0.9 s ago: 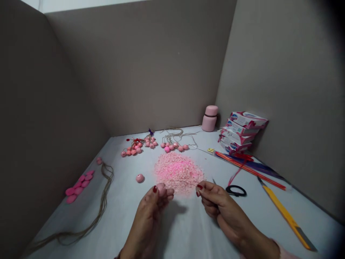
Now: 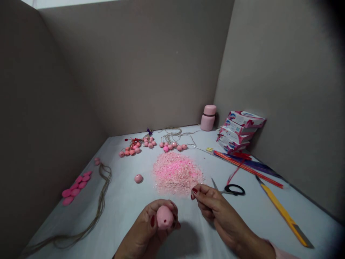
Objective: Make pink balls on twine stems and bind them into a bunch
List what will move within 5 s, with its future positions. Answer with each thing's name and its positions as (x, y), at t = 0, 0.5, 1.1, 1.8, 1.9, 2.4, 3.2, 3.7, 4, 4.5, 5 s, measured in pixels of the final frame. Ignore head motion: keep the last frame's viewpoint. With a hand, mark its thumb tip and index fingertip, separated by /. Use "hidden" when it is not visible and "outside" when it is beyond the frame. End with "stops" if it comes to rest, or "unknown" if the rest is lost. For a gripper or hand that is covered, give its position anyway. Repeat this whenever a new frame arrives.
pink ball with a hole: (164, 217) (166, 199) (158, 190) (176, 207) (170, 201) (169, 201) (164, 196) (158, 193) (154, 194) (154, 193) (153, 190)
thin metal wire: (190, 189) (194, 190) (184, 212) (182, 217) (183, 206) (181, 209) (179, 208) (182, 208) (185, 206) (182, 211) (184, 205)
left hand: (162, 214)/(172, 208) (166, 200)/(170, 191) (155, 191)/(160, 187) (179, 209)/(176, 198) (179, 208)/(174, 198) (176, 200)/(173, 200) (168, 194)/(168, 195) (155, 192)/(159, 188) (150, 192)/(154, 191) (150, 192)/(155, 190) (153, 187)/(154, 185)
right hand: (191, 189)/(196, 198) (195, 195)/(196, 206) (191, 220)/(194, 239) (180, 214)/(185, 226) (183, 210)/(187, 219) (182, 214)/(186, 229) (187, 215)/(190, 233) (191, 215)/(188, 230) (193, 212)/(192, 230) (192, 217)/(191, 235) (189, 212)/(194, 233)

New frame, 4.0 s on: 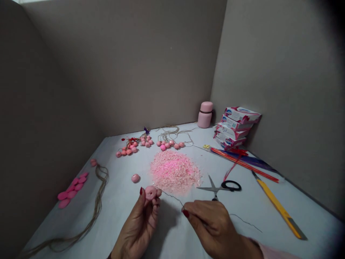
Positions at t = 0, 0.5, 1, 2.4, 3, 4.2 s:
pink ball with a hole: (150, 193) (151, 192) (150, 189) (173, 207) (161, 197) (166, 198)
thin metal wire: (182, 204) (179, 210) (180, 203) (178, 217) (175, 207) (177, 206)
left hand: (147, 191)/(150, 190) (147, 191)/(152, 189) (150, 186)/(151, 185) (177, 213)/(174, 202) (163, 192)/(165, 199) (168, 194)/(170, 196)
right hand: (190, 210)/(189, 228) (188, 215)/(188, 232) (185, 210)/(190, 231) (176, 215)/(176, 229) (184, 213)/(181, 227) (179, 210)/(174, 222)

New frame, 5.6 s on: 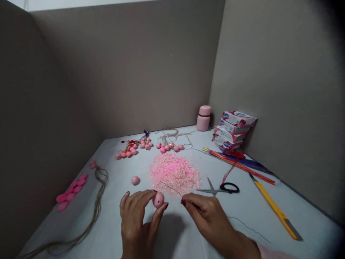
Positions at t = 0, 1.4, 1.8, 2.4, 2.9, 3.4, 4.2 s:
pink ball with a hole: (158, 199) (152, 189) (156, 192) (160, 202) (165, 211) (158, 197) (152, 192)
thin metal wire: (180, 196) (177, 207) (178, 204) (179, 212) (191, 182) (185, 193) (180, 204)
left hand: (159, 203)/(156, 198) (149, 189)/(153, 186) (155, 189)/(158, 188) (170, 209)/(177, 207) (143, 189)/(146, 181) (157, 192)/(161, 186) (150, 190)/(152, 184)
right hand: (186, 201)/(187, 215) (185, 213)/(188, 231) (185, 211)/(186, 228) (184, 215)/(184, 231) (193, 186)/(192, 195) (189, 199)/(188, 211) (184, 209)/(188, 227)

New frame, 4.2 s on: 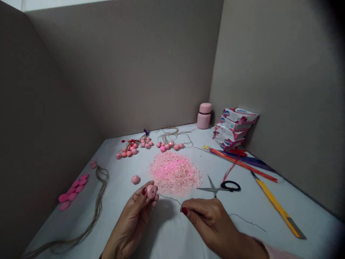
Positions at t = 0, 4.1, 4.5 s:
pink ball with a hole: (151, 191) hidden (145, 196)
thin metal wire: (180, 204) (179, 196) (179, 195)
right hand: (184, 208)/(188, 226) (187, 207)/(188, 220) (185, 202)/(189, 219)

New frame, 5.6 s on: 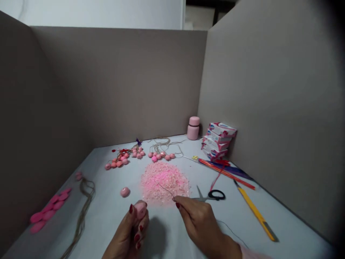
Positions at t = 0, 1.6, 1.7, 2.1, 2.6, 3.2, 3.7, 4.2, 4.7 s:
pink ball with a hole: (140, 210) (156, 225) (157, 227) (156, 225) stops
bundle of twine strands: (81, 219) (81, 219) (81, 219) (81, 219) (70, 222) (74, 218) (75, 212) (86, 207) (82, 211)
left hand: (138, 203)/(141, 218) (157, 231)/(155, 217) (151, 222)/(148, 209) (87, 207)/(83, 207) (74, 210)/(82, 205) (78, 210)/(89, 208) (77, 215)/(88, 208) (83, 210)/(92, 201) (86, 211)/(86, 214)
right hand: (183, 205)/(173, 204) (208, 182)/(205, 176) (209, 182)/(206, 177) unknown

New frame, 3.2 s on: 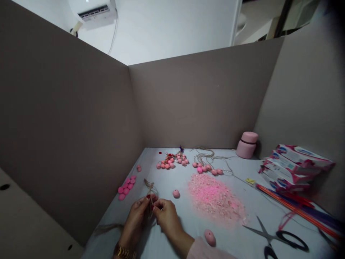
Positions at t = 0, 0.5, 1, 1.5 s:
right hand: (154, 208)/(150, 210) (151, 199)/(150, 201) (153, 197)/(151, 198) (154, 197)/(154, 197)

